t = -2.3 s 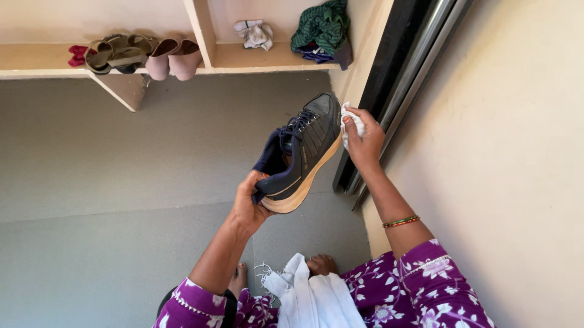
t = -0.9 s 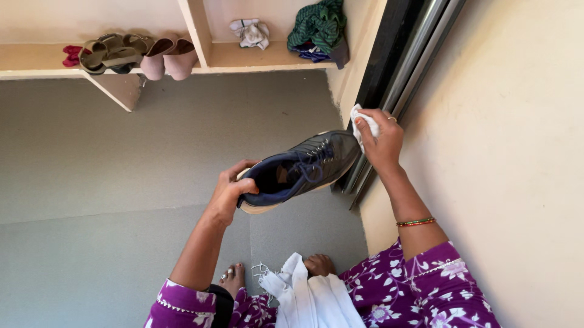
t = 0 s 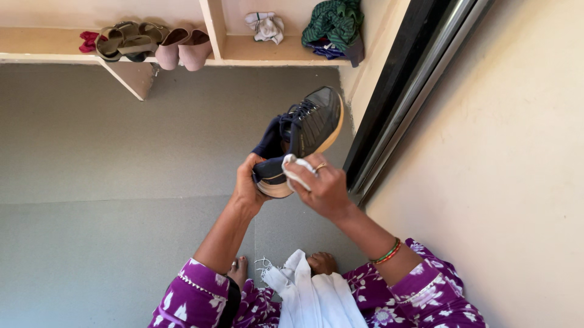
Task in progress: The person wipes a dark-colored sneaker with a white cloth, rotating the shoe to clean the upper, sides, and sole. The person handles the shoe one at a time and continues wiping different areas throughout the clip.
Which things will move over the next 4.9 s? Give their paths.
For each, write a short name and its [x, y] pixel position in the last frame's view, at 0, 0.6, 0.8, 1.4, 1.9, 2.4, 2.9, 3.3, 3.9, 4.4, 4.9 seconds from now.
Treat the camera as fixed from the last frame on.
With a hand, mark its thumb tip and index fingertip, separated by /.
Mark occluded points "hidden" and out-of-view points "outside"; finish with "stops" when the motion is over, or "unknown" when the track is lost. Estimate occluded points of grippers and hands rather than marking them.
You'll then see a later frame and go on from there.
dark navy sneaker with cream sole: [301, 138] [301, 155] [304, 146] [309, 158] [305, 157] [305, 163] [301, 155] [300, 160] [303, 166] [297, 175] [289, 164]
white wiping cloth: [297, 169] [318, 148] [291, 175] [327, 141] [322, 139] [347, 127] [350, 127] [349, 128] [289, 157] [311, 150] [335, 129]
left hand: [259, 159]/[272, 162] [276, 161]/[287, 165] [275, 161]/[294, 167] [284, 166]/[298, 173] [272, 167]/[282, 170] [268, 177]/[273, 167] [261, 175]/[267, 162] [274, 192]/[261, 136] [294, 187]/[267, 132] [295, 191]/[273, 140] [280, 177]/[219, 128]
right hand: [289, 176]/[291, 164] [315, 145]/[315, 137] [284, 187]/[284, 171] [324, 134]/[325, 127] [316, 145]/[314, 131] [345, 131]/[346, 120] [351, 129]/[352, 116] [348, 136]/[346, 123] [287, 182]/[283, 173] [307, 151]/[306, 144] [337, 134]/[335, 121]

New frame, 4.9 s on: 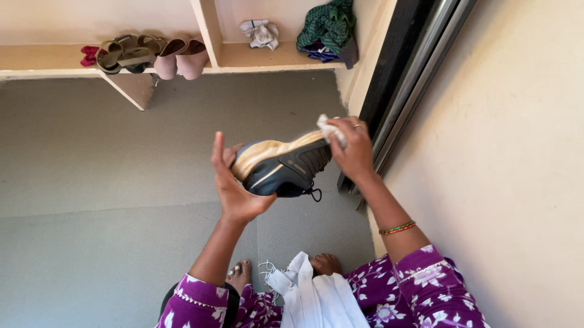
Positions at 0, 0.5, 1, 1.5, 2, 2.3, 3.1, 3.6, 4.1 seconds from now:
dark navy sneaker with cream sole: [285, 166] [275, 165] [279, 159] [277, 171] [317, 164] [281, 173] [268, 169] [264, 168] [263, 151]
white wiping cloth: [330, 130] [311, 135] [332, 129] [289, 150] [273, 154] [294, 150] [303, 146] [287, 145] [345, 128]
left hand: [277, 180]/[215, 134] [270, 182]/[215, 134] [265, 178]/[206, 132] [278, 183]/[245, 138] [289, 184]/[259, 137] [282, 185]/[237, 135] [269, 177]/[212, 131] [263, 180]/[211, 130] [217, 179]/[172, 132]
right hand: [333, 135]/[330, 123] [312, 141]/[307, 131] [335, 134]/[329, 120] [292, 165]/[281, 154] [272, 185]/[266, 172] [295, 154]/[292, 147] [299, 151]/[299, 144] [291, 160]/[289, 147] [338, 118]/[337, 110]

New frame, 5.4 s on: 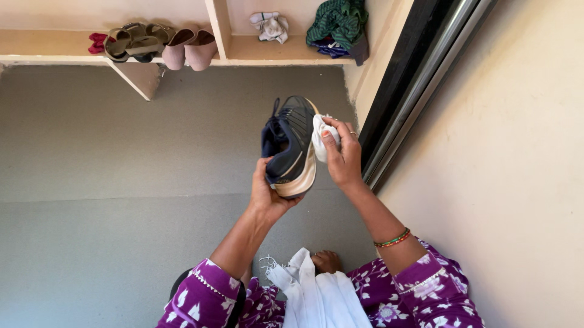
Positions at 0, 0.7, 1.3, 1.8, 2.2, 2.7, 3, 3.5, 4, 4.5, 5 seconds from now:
dark navy sneaker with cream sole: [292, 147] [288, 147] [300, 147] [319, 160] [312, 163] [309, 155] [314, 161] [302, 150] [306, 153] [301, 155] [307, 157]
white wiping cloth: [323, 137] [301, 150] [329, 135] [377, 120] [349, 127] [338, 129] [364, 119] [319, 150] [340, 127] [321, 142] [347, 123]
left hand: [268, 159]/[288, 162] [266, 163]/[293, 165] [267, 165]/[289, 167] [276, 178]/[285, 179] [275, 180]/[284, 172] [275, 177]/[279, 175] [277, 182]/[288, 172] [272, 169]/[280, 171] [273, 174]/[282, 174] [272, 173]/[277, 169] [280, 187]/[282, 155]
right hand: [324, 131]/[323, 121] [301, 163]/[299, 147] [326, 138]/[330, 126] [375, 118]/[378, 108] [347, 134]/[346, 122] [337, 136]/[336, 123] [363, 121]/[366, 110] [314, 156]/[318, 145] [332, 134]/[339, 123] [318, 146]/[319, 140] [348, 132]/[352, 122]

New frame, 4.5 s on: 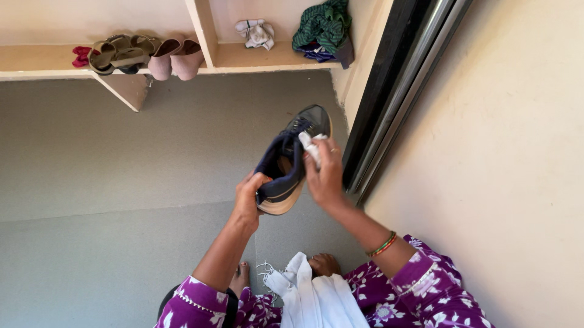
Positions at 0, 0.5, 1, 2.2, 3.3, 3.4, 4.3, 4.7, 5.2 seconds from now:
dark navy sneaker with cream sole: [292, 160] [298, 162] [294, 183] [288, 180] [282, 178] [280, 179] [272, 180] [277, 162] [299, 153]
white wiping cloth: [311, 147] [336, 127] [316, 146] [325, 143] [336, 143] [316, 147] [301, 158] [349, 130] [344, 132]
left hand: [264, 180]/[269, 175] [272, 193]/[273, 162] [287, 202]/[273, 156] [288, 196]/[243, 143] [277, 194]/[226, 140] [279, 193]/[234, 141] [272, 192]/[221, 139] [242, 180]/[205, 133] [265, 179]/[278, 176]
right hand: [308, 151]/[309, 144] [338, 135]/[340, 126] [322, 155]/[318, 143] [324, 143]/[328, 136] [329, 143]/[334, 138] [312, 153]/[315, 144] [302, 168]/[301, 156] [343, 130]/[345, 124] [341, 128]/[346, 123]

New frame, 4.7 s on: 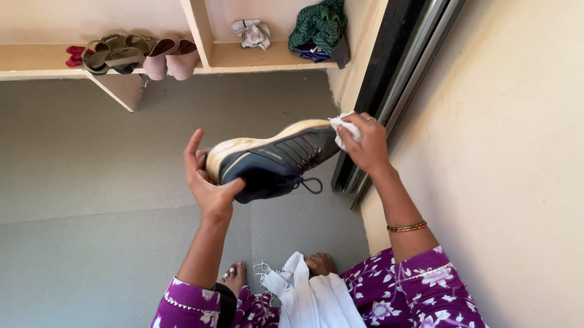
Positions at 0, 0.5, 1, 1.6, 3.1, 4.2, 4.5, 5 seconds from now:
dark navy sneaker with cream sole: [272, 160] [294, 151] [267, 150] [273, 153] [294, 152] [290, 149] [294, 153] [301, 159]
white wiping cloth: [345, 128] [340, 130] [272, 186] [284, 158] [347, 124] [323, 138] [344, 126] [362, 120]
left hand: [237, 178]/[199, 130] [261, 178]/[274, 175] [245, 168]/[268, 166] [258, 171]/[282, 175] [259, 172]/[273, 173] [254, 173]/[269, 173] [254, 175]/[269, 175] [257, 183]/[268, 186]
right hand: [339, 128]/[340, 122] [337, 126]/[342, 121] [270, 205]/[268, 188] [285, 175]/[283, 157] [343, 124]/[346, 114] [315, 142]/[319, 133] [338, 125]/[343, 120] [360, 114]/[364, 112]

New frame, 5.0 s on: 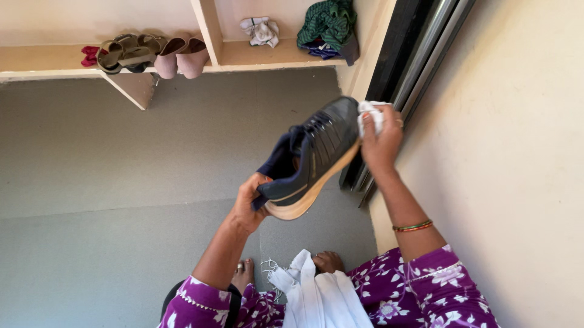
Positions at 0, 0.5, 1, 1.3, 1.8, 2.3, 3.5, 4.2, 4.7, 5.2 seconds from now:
dark navy sneaker with cream sole: [308, 158] [304, 165] [298, 154] [291, 160] [291, 171] [297, 160] [264, 148] [263, 155] [267, 173] [303, 186]
white wiping cloth: [370, 118] [374, 137] [359, 135] [356, 140] [348, 131] [284, 168] [286, 172] [279, 188] [328, 144] [317, 154]
left hand: [264, 181]/[275, 184] [257, 184]/[268, 166] [276, 161]/[272, 160] [264, 161]/[257, 145] [265, 170]/[256, 146] [275, 167]/[271, 151] [226, 159]/[224, 136] [230, 157]/[225, 140] [281, 177]/[249, 145] [314, 214]/[312, 187]
right hand: [368, 112]/[372, 110] [351, 138]/[358, 122] [333, 139]/[349, 124] [331, 143]/[345, 128] [334, 134]/[353, 118] [289, 190]/[279, 168] [293, 184]/[292, 167] [278, 203]/[275, 186] [332, 157]/[329, 138] [317, 158]/[315, 138]

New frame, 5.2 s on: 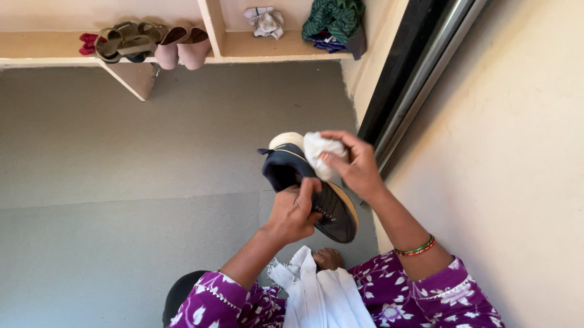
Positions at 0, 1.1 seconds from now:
dark navy sneaker with cream sole: [308, 185] [256, 153]
white wiping cloth: [323, 153] [329, 178]
left hand: [317, 214]/[317, 186] [270, 174]/[273, 178]
right hand: [323, 156]/[321, 136] [324, 179]/[321, 168]

